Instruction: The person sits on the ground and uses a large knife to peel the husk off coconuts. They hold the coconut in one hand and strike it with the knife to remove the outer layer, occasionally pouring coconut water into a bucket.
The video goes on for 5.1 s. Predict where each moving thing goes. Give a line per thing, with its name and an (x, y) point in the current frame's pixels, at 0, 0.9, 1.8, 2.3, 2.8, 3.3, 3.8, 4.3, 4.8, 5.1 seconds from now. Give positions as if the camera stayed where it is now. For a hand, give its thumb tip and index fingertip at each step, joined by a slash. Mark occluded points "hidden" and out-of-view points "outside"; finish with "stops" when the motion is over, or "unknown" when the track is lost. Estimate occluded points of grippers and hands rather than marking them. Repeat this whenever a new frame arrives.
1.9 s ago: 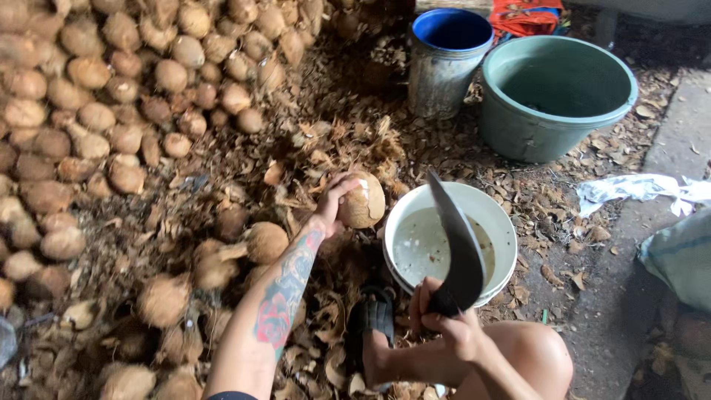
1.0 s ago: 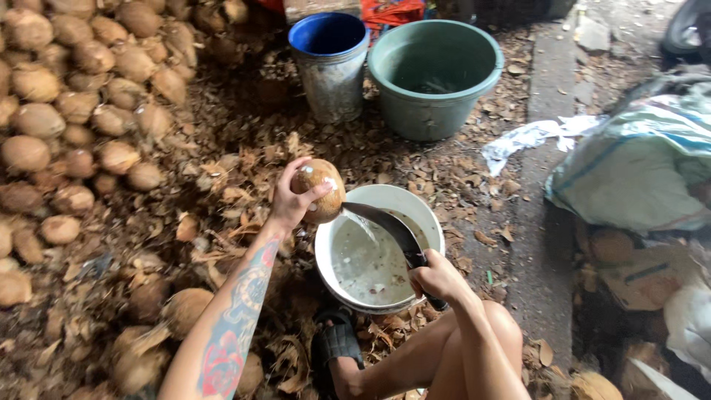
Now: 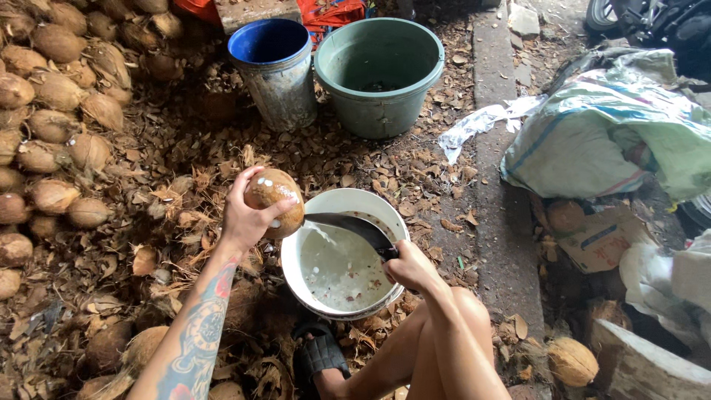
large curved knife: (364, 231) (368, 229) (372, 226) (372, 227) (371, 228) (369, 229) (366, 228) (341, 236) outside outside
peeled coconut with white spots: (273, 202) (277, 196) (278, 189) (277, 189) (277, 188) (274, 186) (267, 188) (221, 232) outside outside
left hand: (299, 208)/(266, 175) (304, 207)/(268, 165) (304, 201)/(269, 153) (303, 206)/(269, 155) (303, 207)/(270, 154) (301, 208)/(266, 151) (294, 219)/(259, 155) (244, 235)/(206, 198) outside outside
right hand: (394, 280)/(392, 287) (394, 277)/(396, 277) (397, 274)/(395, 270) (396, 276)/(392, 272) (396, 278)/(391, 274) (393, 275)/(390, 271) (389, 275)/(386, 273) (369, 289)/(367, 292) outside outside

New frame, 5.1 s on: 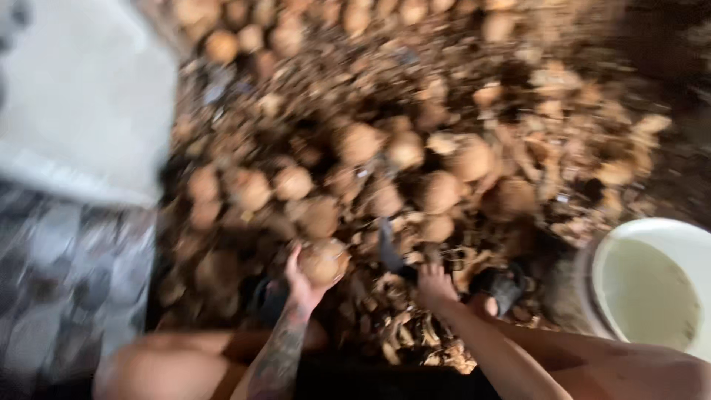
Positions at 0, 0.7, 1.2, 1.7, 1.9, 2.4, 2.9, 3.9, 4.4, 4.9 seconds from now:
peeled coconut with white spots: (322, 261) (213, 195) outside outside outside outside outside hidden hidden hidden
hairy brown coconut: (219, 273) (219, 273) (219, 273) (219, 273) (219, 273) (219, 273) (219, 273) (252, 128) (333, 198) (342, 246)
left hand: (302, 245)/(314, 247) (194, 165)/(217, 153) outside outside outside outside (206, 226)/(200, 232) (248, 116)/(230, 90) (294, 183)/(319, 173) (305, 235)/(320, 230)
right hand: (410, 298)/(422, 272) (260, 181)/(256, 162) outside outside outside (55, 239)/(41, 235) (273, 138)/(264, 139) (269, 154)/(280, 133) (361, 211)/(367, 186) (411, 274)/(431, 242)

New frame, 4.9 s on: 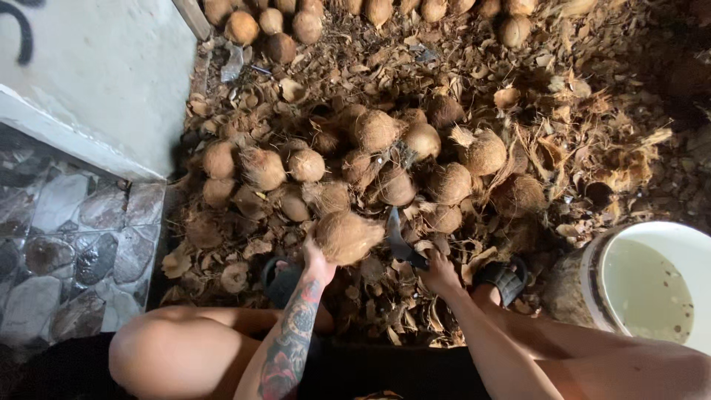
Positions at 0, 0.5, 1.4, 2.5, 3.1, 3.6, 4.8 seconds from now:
large curved knife: (402, 244) (402, 238) (576, 362) (545, 375) (409, 241) (408, 228) (408, 228)
hairy brown coconut: (347, 237) (344, 247) (363, 254) (358, 250) (344, 244) (355, 245) (370, 263)
left hand: (313, 224)/(326, 220) (314, 230)/(325, 235) (332, 243)/(349, 247) (327, 242)/(343, 237) (316, 237)/(324, 234) (325, 240)/(343, 235) (368, 222)/(389, 242)
right hand: (414, 266)/(434, 236) (406, 273)/(407, 268) (424, 307)/(418, 307) (431, 328)/(422, 333) (401, 289)/(412, 290) (401, 240)/(395, 236) (444, 205)/(408, 243)

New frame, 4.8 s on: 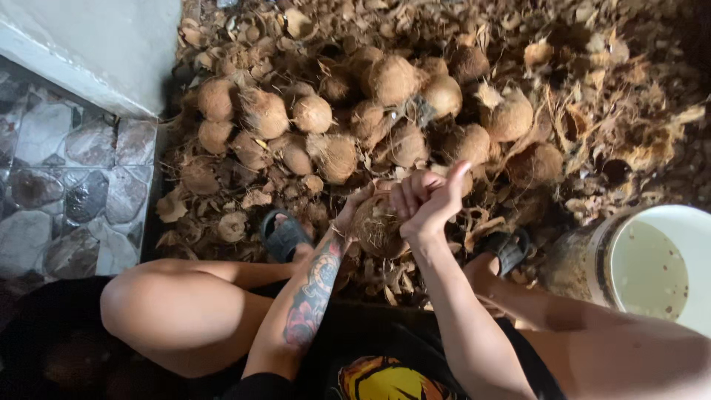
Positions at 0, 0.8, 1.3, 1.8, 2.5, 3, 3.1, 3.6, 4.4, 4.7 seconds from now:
hairy brown coconut: (380, 226) (381, 219) (392, 233) (380, 204) (385, 207) (387, 221) (390, 224) (405, 233) (381, 224) (385, 230)
left hand: (381, 182)/(402, 205) (388, 185)/(405, 206) (396, 222)/(418, 212) (365, 186)/(376, 194) (376, 189)/(391, 198) (387, 195)/(406, 215) (391, 191)/(411, 209) (412, 209)/(426, 207) (378, 199)/(378, 201) (392, 209)/(387, 210)
right hand: (471, 171)/(425, 209) (444, 172)/(416, 209) (478, 144)/(466, 182) (509, 188)/(499, 195) (405, 200)/(401, 205) (403, 194)/(402, 210) (435, 179)/(420, 203) (513, 165)/(474, 189) (385, 221)/(383, 220) (399, 212)/(391, 214)

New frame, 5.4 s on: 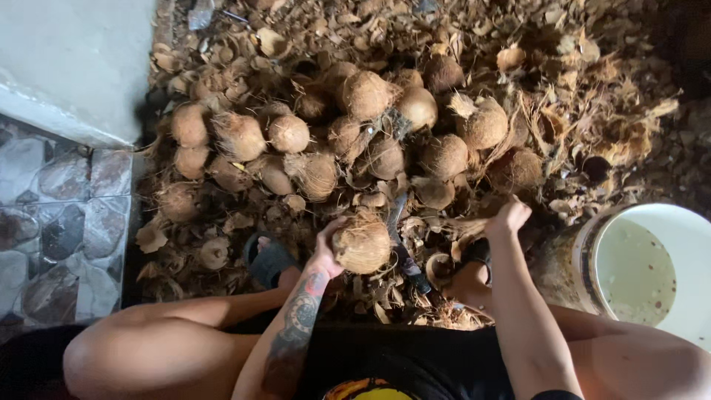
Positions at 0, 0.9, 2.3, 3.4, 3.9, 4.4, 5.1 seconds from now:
large curved knife: (402, 250) (374, 219) (365, 273) (383, 297) (395, 297) (388, 302) (514, 392)
hairy brown coconut: (362, 243) (347, 240) (345, 223) (345, 228) (343, 229) (335, 235) (340, 242)
left hand: (345, 225)/(361, 228) (322, 220)/(340, 221) (328, 214)/(344, 216) (322, 231)/(342, 211) (308, 227)/(335, 216) (315, 220)/(339, 224) (322, 223)/(343, 221)
right hand: (516, 196)/(520, 203) (400, 275)/(411, 264) (379, 323)/(381, 327) (385, 334)/(389, 337) (400, 310)/(408, 328) (393, 324)/(399, 336) (428, 343)/(435, 358)

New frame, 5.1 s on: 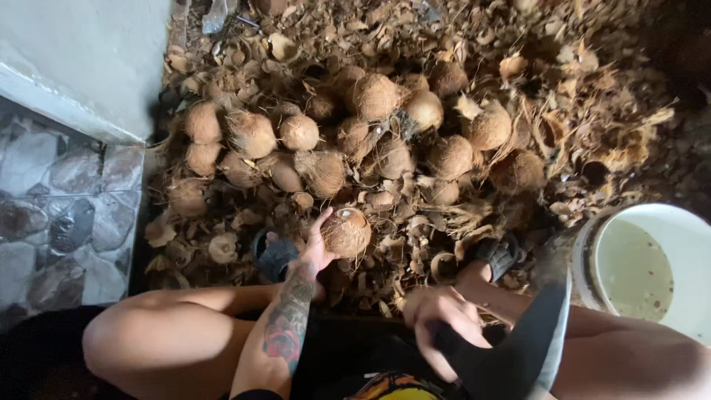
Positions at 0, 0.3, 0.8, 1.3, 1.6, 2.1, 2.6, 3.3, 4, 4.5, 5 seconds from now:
large curved knife: (522, 344) (379, 261) (386, 273) (447, 319) (406, 257) (392, 270) (431, 249) (394, 252) (382, 261) (460, 301) (427, 260)
hairy brown coconut: (345, 232) (339, 221) (344, 227) (347, 226) (355, 233) (349, 225) (348, 225) (355, 223) (350, 227) (340, 224) (341, 217)
right hand: (434, 319)/(441, 331) (393, 317)/(402, 334) (403, 302)/(401, 310) (392, 322)/(412, 322) (408, 298)/(417, 316) (394, 307)/(397, 315) (395, 330)/(401, 341) (380, 314)/(382, 321) (393, 312)/(398, 319) (394, 343)/(394, 354) (405, 296)/(412, 304)

